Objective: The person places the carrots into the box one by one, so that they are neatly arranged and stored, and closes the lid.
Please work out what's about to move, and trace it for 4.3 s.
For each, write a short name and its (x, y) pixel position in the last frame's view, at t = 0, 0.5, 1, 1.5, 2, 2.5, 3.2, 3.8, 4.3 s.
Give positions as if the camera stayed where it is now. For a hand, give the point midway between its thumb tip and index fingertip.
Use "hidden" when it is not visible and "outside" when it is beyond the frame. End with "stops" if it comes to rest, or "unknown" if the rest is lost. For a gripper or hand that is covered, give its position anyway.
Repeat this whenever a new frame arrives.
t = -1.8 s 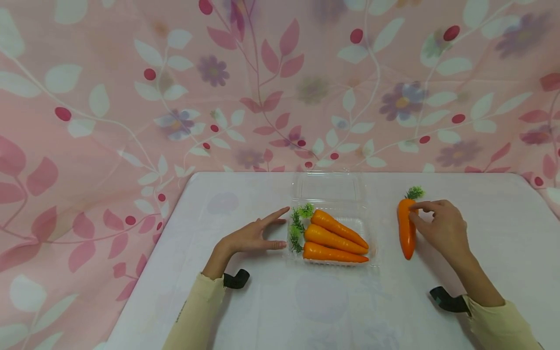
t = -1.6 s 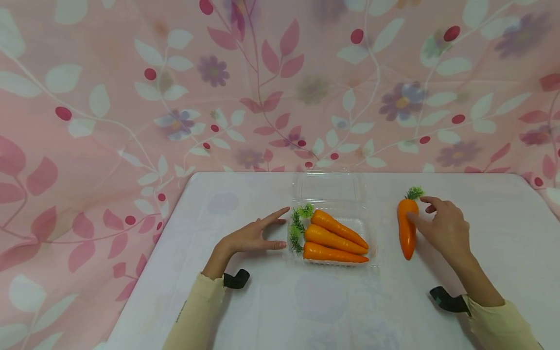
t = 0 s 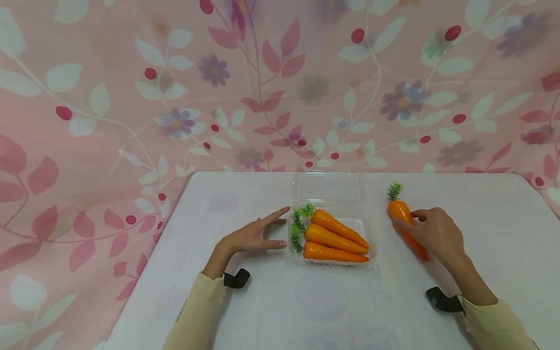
orange toy carrot with green top: (406, 226) (405, 224) (404, 221) (402, 217) (397, 215) (387, 215) (371, 217) (358, 218) (346, 222)
right hand: (404, 223) (402, 223) (401, 220) (399, 218) (393, 215) (382, 215) (368, 219) (355, 222) (343, 226)

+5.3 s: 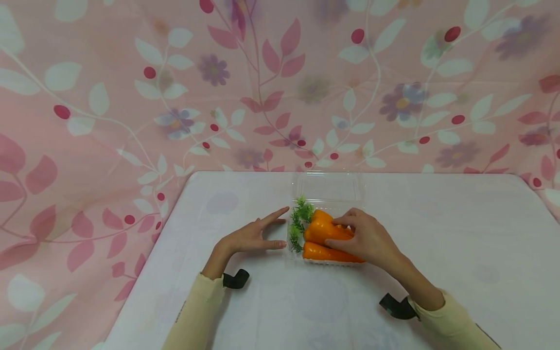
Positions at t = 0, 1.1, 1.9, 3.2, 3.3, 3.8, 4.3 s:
left hand: (284, 227) (285, 227) (280, 194) (291, 180) (292, 180) (291, 177) (289, 168)
right hand: (328, 236) (327, 243) (357, 199) (365, 182) (365, 182) (366, 180) (371, 170)

